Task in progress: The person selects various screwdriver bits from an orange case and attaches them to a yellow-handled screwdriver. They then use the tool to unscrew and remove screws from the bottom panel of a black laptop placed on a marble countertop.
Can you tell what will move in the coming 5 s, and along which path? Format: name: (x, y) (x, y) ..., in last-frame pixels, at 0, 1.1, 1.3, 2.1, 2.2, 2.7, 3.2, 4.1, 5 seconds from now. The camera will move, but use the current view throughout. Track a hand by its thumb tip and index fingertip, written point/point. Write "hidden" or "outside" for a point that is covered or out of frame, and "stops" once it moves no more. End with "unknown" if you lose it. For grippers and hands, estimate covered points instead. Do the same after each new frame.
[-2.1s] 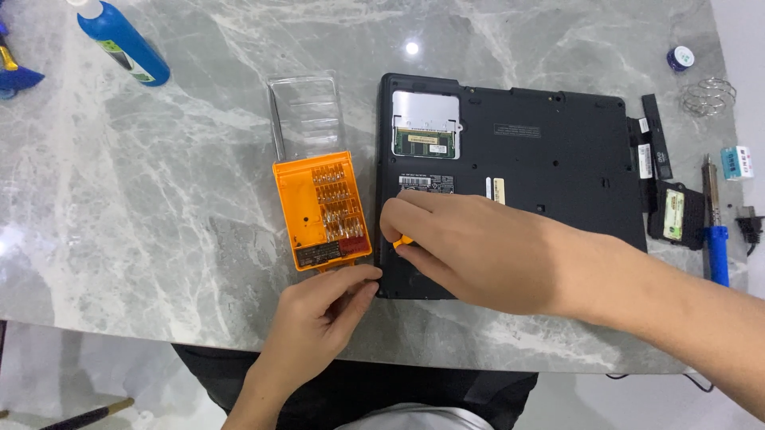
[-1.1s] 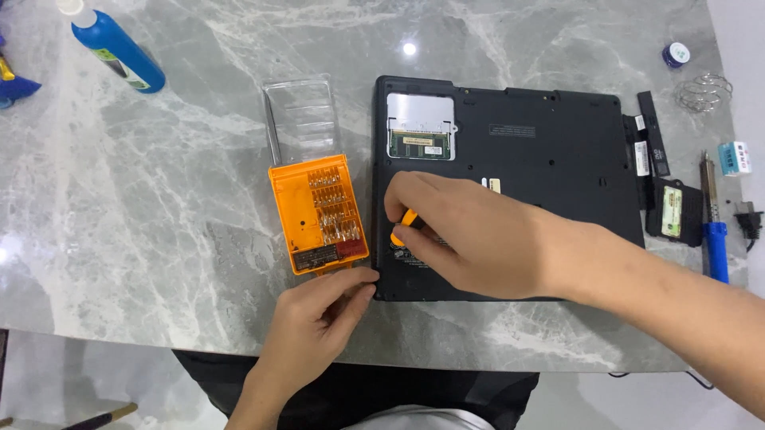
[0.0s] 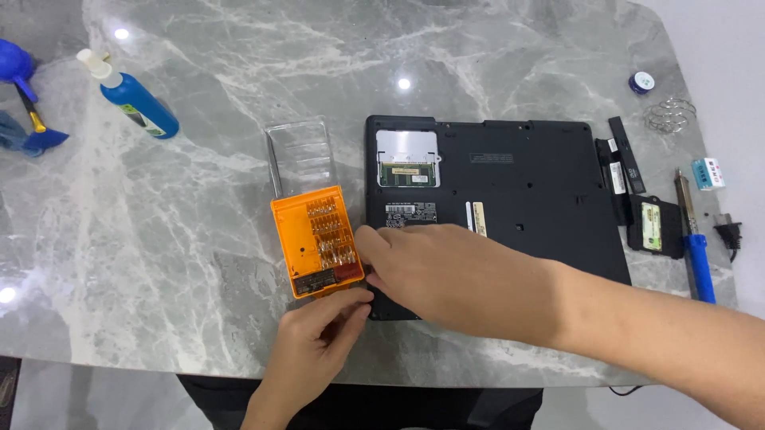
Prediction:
yellow and black screwdriver: hidden (387, 270) hidden hidden hidden (392, 267) (383, 255) (393, 272) (388, 253)
left hand: (367, 314)/(374, 300) (378, 261)/(390, 251) (382, 261)/(401, 257) (387, 278)/(390, 269) (377, 273)/(389, 266) (385, 271)/(393, 262) (391, 271)/(399, 256) (387, 278)/(388, 269) (390, 268)/(405, 262)
right hand: (369, 281)/(385, 278) (401, 274)/(390, 269) (375, 287)/(400, 264) (386, 277)/(358, 261) (367, 289)/(360, 266) (448, 257)/(397, 278) (410, 262)/(376, 258) (380, 311)/(366, 251) (451, 233)/(442, 208)

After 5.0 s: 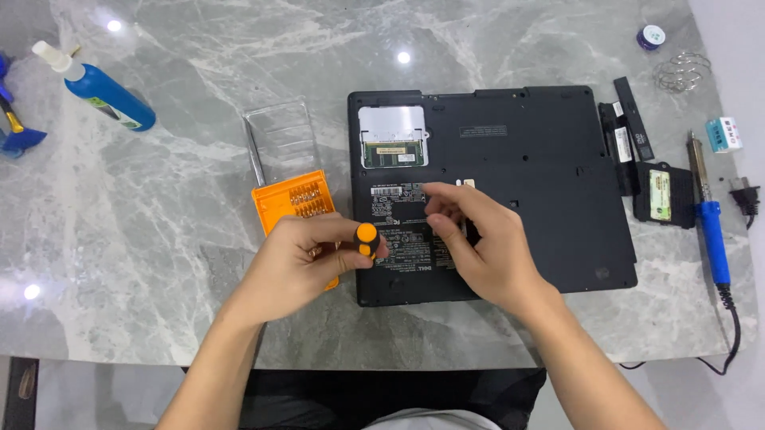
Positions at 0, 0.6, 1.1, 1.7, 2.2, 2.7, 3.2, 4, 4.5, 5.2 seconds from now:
yellow and black screwdriver: (367, 240) (376, 250) (380, 242) (378, 250) (377, 255) (377, 259) (386, 260) hidden hidden hidden
left hand: (370, 255)/(386, 249) (372, 261)/(385, 247) (388, 261)/(382, 237) (374, 255)/(398, 221) (347, 249)/(344, 267) (348, 253)/(366, 259) (381, 257)/(372, 263) (395, 302)/(387, 248) (364, 279)/(375, 262) (403, 269)/(377, 264)
right hand: (435, 216)/(424, 190) (436, 215)/(429, 188) (368, 262)/(377, 218) (374, 259)/(368, 253) (412, 222)/(397, 229) (411, 232)/(395, 233) (411, 232)/(395, 236) (412, 229)/(398, 235) (411, 229)/(396, 238) (404, 232)/(390, 239)

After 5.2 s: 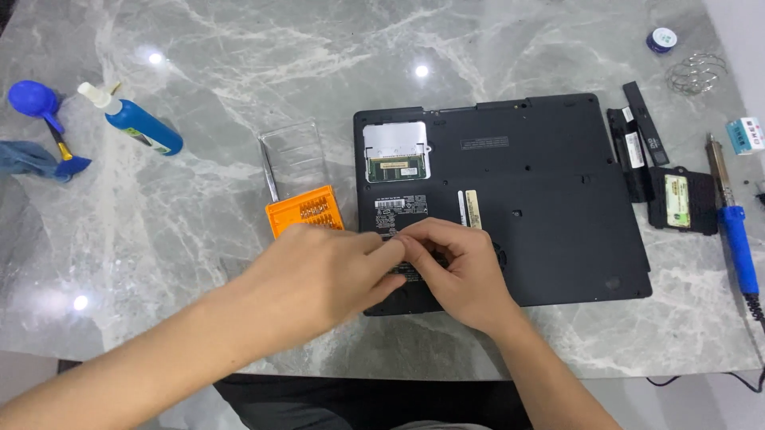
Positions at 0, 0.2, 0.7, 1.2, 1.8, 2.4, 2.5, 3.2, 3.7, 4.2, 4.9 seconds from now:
yellow and black screwdriver: hidden hidden (374, 257) (371, 246) (255, 227) (204, 268) (209, 268) (220, 268) (227, 262) (280, 323) (300, 316)
metal tweezers: (269, 171) (269, 171) (269, 171) (269, 171) (269, 171) (267, 164) (267, 163) (265, 156) (247, 146) (385, 266) (382, 268)
left hand: (399, 277)/(373, 271) (413, 274)/(382, 255) (414, 288)/(370, 260) (410, 272)/(348, 259) (299, 220)/(300, 239) (190, 237)/(224, 262) (198, 234)/(229, 263) (210, 237)/(242, 260) (228, 239)/(257, 226) (306, 305)/(315, 294) (327, 301)/(333, 296)
right hand: (400, 241)/(388, 247) (400, 242)/(386, 245) (397, 241)/(388, 248) (396, 241)/(389, 248) (397, 239)/(388, 243) (253, 165)/(265, 174) (266, 168)/(267, 178) (271, 166)/(279, 171) (256, 160)/(253, 162) (403, 270)/(390, 258) (397, 270)/(387, 257)

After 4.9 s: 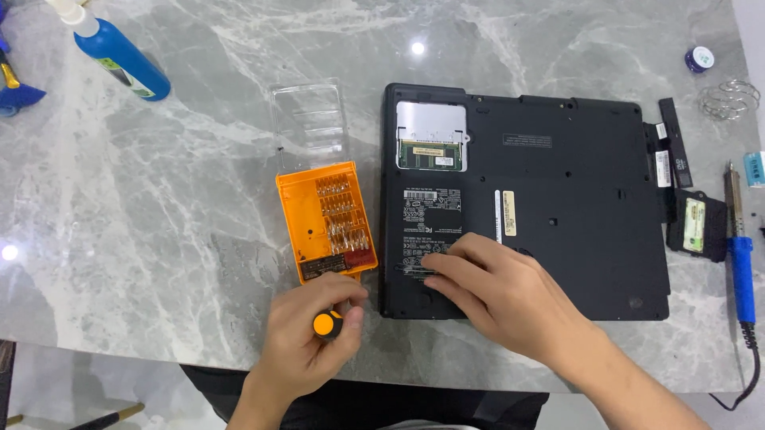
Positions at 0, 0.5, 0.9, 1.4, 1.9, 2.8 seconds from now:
right hand: (437, 278)/(426, 262) (433, 279)/(433, 272) (459, 272)/(463, 291) (423, 268)/(423, 279) (426, 276)/(447, 285) (461, 269)/(454, 287)

